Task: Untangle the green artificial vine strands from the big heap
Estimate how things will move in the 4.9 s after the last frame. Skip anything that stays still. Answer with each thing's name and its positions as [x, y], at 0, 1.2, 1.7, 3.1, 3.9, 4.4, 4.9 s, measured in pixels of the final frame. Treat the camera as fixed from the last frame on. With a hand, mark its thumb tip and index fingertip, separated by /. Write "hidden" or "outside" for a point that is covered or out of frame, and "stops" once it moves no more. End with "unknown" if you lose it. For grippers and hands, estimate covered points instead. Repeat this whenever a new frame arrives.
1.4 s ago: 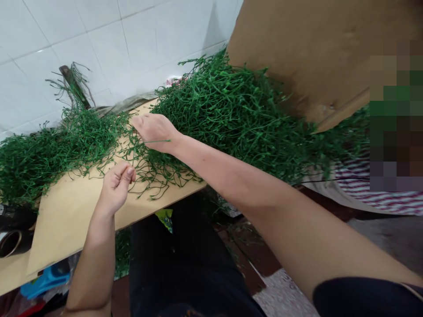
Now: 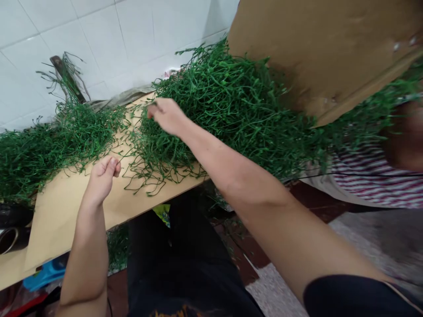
green artificial vine strand: [145, 119] [136, 125] [132, 141] [143, 115] [148, 115] [133, 126] [131, 125]
left hand: [119, 157]/[118, 172] [144, 155]/[135, 144] [131, 147]/[128, 159] [138, 186]/[138, 208] [162, 185]/[161, 199] [136, 144]/[137, 154] [156, 178]/[154, 192]
right hand: [150, 108]/[149, 121] [135, 108]/[137, 119] [140, 155]/[142, 150] [150, 102]/[147, 103] [159, 104]/[152, 103] [146, 114]/[140, 113] unknown

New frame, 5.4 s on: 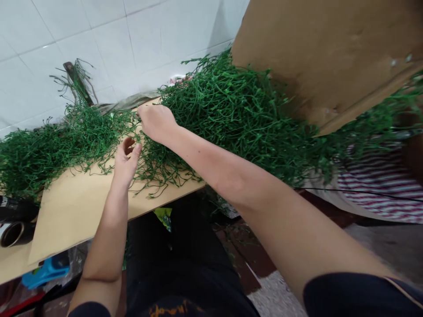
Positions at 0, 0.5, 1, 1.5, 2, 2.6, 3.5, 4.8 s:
green artificial vine strand: [135, 126] [138, 135] [133, 119] [125, 127] [129, 129] [130, 141] [193, 115] [147, 181]
left hand: [140, 143]/[134, 140] [147, 157]/[145, 173] [128, 161]/[124, 154] [120, 128]/[119, 137] [116, 131]/[118, 132] [118, 133]/[121, 140] unknown
right hand: [147, 118]/[142, 117] [144, 117]/[138, 119] [132, 128]/[139, 123] [128, 136]/[137, 140] [132, 113]/[140, 139] [133, 144]/[146, 150] [193, 127]/[188, 138] [152, 171]/[153, 181]

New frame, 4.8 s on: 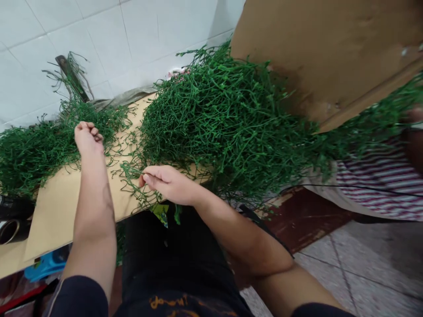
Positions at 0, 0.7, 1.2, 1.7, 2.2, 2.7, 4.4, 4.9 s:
green artificial vine strand: [137, 180] [179, 146] [150, 134] [152, 128] [146, 126] [138, 141] [181, 146] [180, 141]
left hand: [98, 112]/[101, 121] [149, 153]/[147, 154] [151, 155]/[153, 154] [145, 162]/[145, 174] [127, 155]/[132, 167] [122, 141]/[126, 150] unknown
right hand: [143, 170]/[144, 181] [174, 106]/[174, 119] [138, 151]/[146, 151] [146, 121]/[149, 133] [138, 121]/[142, 132] [130, 159]/[137, 153] [156, 163]/[167, 174] [154, 141]/[162, 153]

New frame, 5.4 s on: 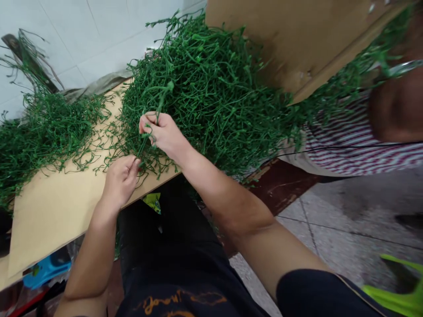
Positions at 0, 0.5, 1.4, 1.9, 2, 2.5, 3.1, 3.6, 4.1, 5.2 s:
green artificial vine strand: [154, 113] [162, 92] [177, 64] [154, 84] [154, 84] [157, 76] [134, 123] [141, 125] [148, 128] [49, 256]
left hand: [139, 161]/[133, 176] [124, 159]/[119, 145] [151, 181]/[148, 195] [159, 143]/[146, 127] [154, 138]/[156, 147] [136, 157]/[138, 158] [112, 119]/[122, 123] [133, 137]/[129, 136] [99, 141]/[107, 145] [47, 277]/[58, 281]
right hand: [134, 112]/[145, 128] [138, 96]/[144, 119] [159, 49]/[162, 75] [137, 78]/[146, 102] [138, 75]/[145, 101] [137, 63]/[150, 90] [122, 140]/[138, 149] [133, 138]/[144, 147] [137, 153]/[155, 163] [111, 192]/[108, 174]

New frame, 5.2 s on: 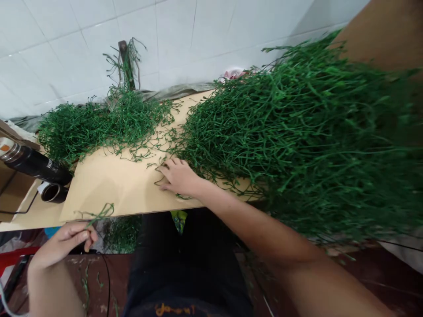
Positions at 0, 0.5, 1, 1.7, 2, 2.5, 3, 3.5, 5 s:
green artificial vine strand: hidden hidden hidden hidden hidden [119, 87] [125, 62] [147, 134] [129, 147]
left hand: [94, 232]/[97, 240] [64, 231]/[65, 232] [100, 201]/[103, 204] [161, 161]/[160, 153] [159, 160]/[157, 151] [145, 152]/[134, 145] [135, 155]/[134, 150] [139, 120]/[139, 120] [116, 99]/[123, 111]
right hand: [158, 186]/[158, 169] [174, 188]/[180, 183] [150, 161]/[146, 163] [270, 73]/[279, 72] [158, 141]/[153, 134] [121, 75]/[122, 77] [121, 46]/[117, 52] [144, 120]/[141, 107] [161, 151]/[161, 147]

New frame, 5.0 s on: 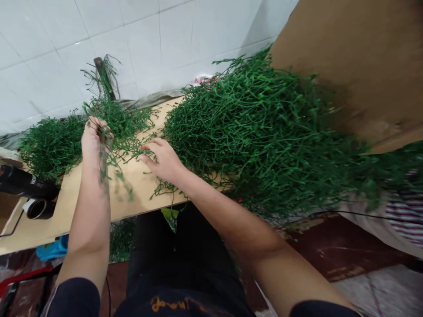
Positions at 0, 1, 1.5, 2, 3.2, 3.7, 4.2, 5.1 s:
green artificial vine strand: [111, 157] [131, 148] [134, 145] hidden [153, 135] [166, 132] [166, 142] [228, 117]
left hand: [94, 115]/[101, 125] [128, 121]/[129, 129] [104, 110]/[108, 116] unknown
right hand: [140, 157]/[140, 153] [147, 156]/[157, 165] [157, 150]/[158, 159] unknown

